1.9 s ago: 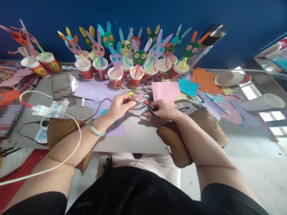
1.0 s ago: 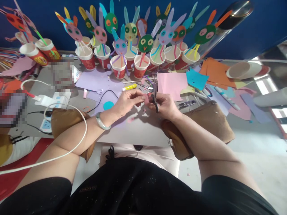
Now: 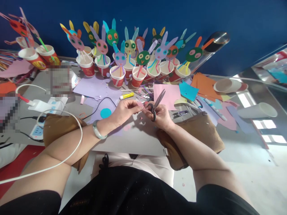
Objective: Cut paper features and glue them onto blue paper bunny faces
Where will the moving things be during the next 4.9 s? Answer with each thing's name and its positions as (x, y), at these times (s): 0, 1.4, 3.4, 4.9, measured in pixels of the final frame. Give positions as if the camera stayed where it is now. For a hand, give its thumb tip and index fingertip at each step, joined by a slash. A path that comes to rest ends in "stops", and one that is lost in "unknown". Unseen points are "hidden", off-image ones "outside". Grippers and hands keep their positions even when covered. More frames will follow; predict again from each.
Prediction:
black-handled scissors: (155, 106) (142, 110) hidden (154, 104)
small pink paper piece: (144, 109) (136, 95) (136, 94) (142, 110)
left hand: (146, 106)/(141, 110) (137, 96)/(133, 99) (137, 96)/(134, 99) (142, 110)/(139, 111)
right hand: (141, 112)/(147, 113) (135, 121)/(139, 121) unknown

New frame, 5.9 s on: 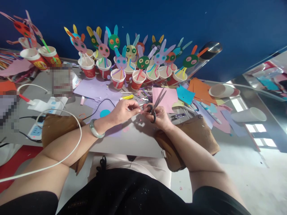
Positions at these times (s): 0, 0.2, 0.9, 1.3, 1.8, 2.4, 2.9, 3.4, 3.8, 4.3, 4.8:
black-handled scissors: (155, 106) (155, 106) (159, 104) (153, 106) (154, 107) (158, 103) (143, 114) (143, 114) (143, 113) (145, 112) (146, 110)
small pink paper piece: (142, 111) (142, 112) (141, 110) (140, 109) (139, 109) (134, 95) (129, 89) (130, 89) (132, 92) (137, 96) (139, 98)
left hand: (141, 110)/(139, 113) (140, 112)/(139, 114) (137, 106)/(137, 110) (138, 103)/(137, 108) (141, 103)/(137, 105) (137, 96)/(134, 100) (129, 88)/(128, 92) (130, 89)/(129, 93) (133, 91)/(131, 96) (139, 95)/(135, 101) (141, 97)/(138, 103)
right hand: (140, 114)/(144, 115) (141, 114)/(144, 116) (144, 109)/(145, 110) (142, 113)/(145, 114) (142, 113)/(146, 114) (149, 113)/(148, 117) (147, 127)/(143, 132) (146, 127)/(144, 132) (147, 127)/(144, 132) (150, 123)/(145, 130) (155, 119)/(146, 130)

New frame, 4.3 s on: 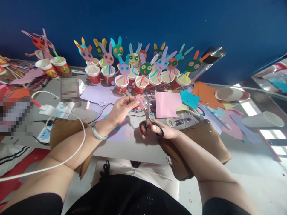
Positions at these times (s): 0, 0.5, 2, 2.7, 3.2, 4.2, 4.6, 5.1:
black-handled scissors: (148, 117) (149, 115) (149, 117) (151, 117) (161, 110) (160, 112) (161, 110) (162, 110)
small pink paper piece: (140, 102) (142, 103) (142, 105) (143, 108) (146, 113) (146, 115) (146, 117) (146, 118)
left hand: (142, 100)/(138, 105) (144, 102)/(141, 107) (144, 104)/(140, 109) (146, 106)/(141, 110) (149, 111)/(145, 114) (145, 115)/(143, 116) (150, 119)/(144, 120) (148, 121)/(143, 125)
right hand: (153, 128)/(149, 135) (158, 124)/(149, 135) (155, 122)/(152, 136) (155, 122)/(155, 133) (145, 116)/(148, 117) (146, 116)/(148, 118) (146, 117)/(149, 119) (149, 114)/(151, 117)

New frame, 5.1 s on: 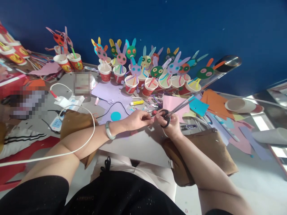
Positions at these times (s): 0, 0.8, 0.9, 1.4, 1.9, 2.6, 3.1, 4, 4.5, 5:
black-handled scissors: (170, 113) (171, 114) (171, 114) (158, 113) (153, 114) stops
small pink paper piece: (153, 119) (153, 119) (154, 119) (150, 103) (152, 105) stops
left hand: (154, 122)/(149, 126) (156, 122)/(150, 123) (157, 122)/(150, 123) (153, 108)/(148, 110) (154, 110)/(149, 112) (154, 110)/(149, 113) (155, 110)/(150, 113) (155, 110)/(150, 112) stops
right hand: (156, 116)/(158, 119) (153, 117)/(157, 119) (155, 115)/(158, 119) (150, 122)/(153, 121) (149, 125)/(151, 124) (148, 125)/(152, 125) (148, 123)/(152, 125) stops

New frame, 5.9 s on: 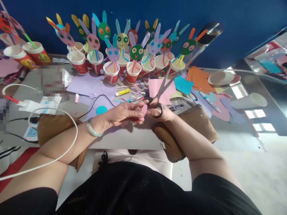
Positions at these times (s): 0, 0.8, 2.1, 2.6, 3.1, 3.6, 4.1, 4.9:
black-handled scissors: (159, 97) (163, 105) (150, 96) (139, 103) stops
small pink paper piece: (144, 109) (147, 123) (137, 107) (135, 95) stops
left hand: (148, 114)/(141, 116) (147, 128)/(142, 129) (139, 109)/(135, 112) (137, 99)/(134, 102) stops
right hand: (145, 112)/(138, 108) (148, 125)/(144, 122) (137, 106)/(140, 108) (136, 116)/(139, 116) (135, 117)/(139, 117) (135, 117)/(140, 117) (134, 116)/(140, 118) (136, 115)/(141, 118)

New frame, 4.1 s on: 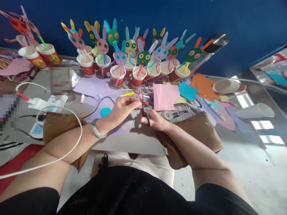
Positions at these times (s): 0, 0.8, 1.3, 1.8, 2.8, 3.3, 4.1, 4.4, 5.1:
black-handled scissors: (143, 106) (143, 105) (143, 104) (144, 105) (141, 102) (145, 102) (148, 100) (149, 101) (159, 92)
small pink paper piece: (140, 99) (139, 98) (139, 99) (139, 100) (143, 105) (139, 101) (143, 109) (144, 111) (148, 105)
left hand: (142, 102)/(139, 106) (142, 102)/(139, 105) (143, 102)/(139, 105) (141, 102)/(137, 104) (146, 108)/(141, 110) (142, 103)/(138, 107) (144, 113)/(141, 116) (146, 113)/(142, 117) (143, 111)/(141, 112)
right hand: (139, 120)/(144, 122) (141, 118)/(144, 122) (142, 118)/(146, 121) (140, 117)/(147, 120) (140, 112)/(143, 116) (143, 106)/(145, 110) (141, 111)/(146, 111) (142, 112)/(147, 112) (151, 101)/(152, 104)

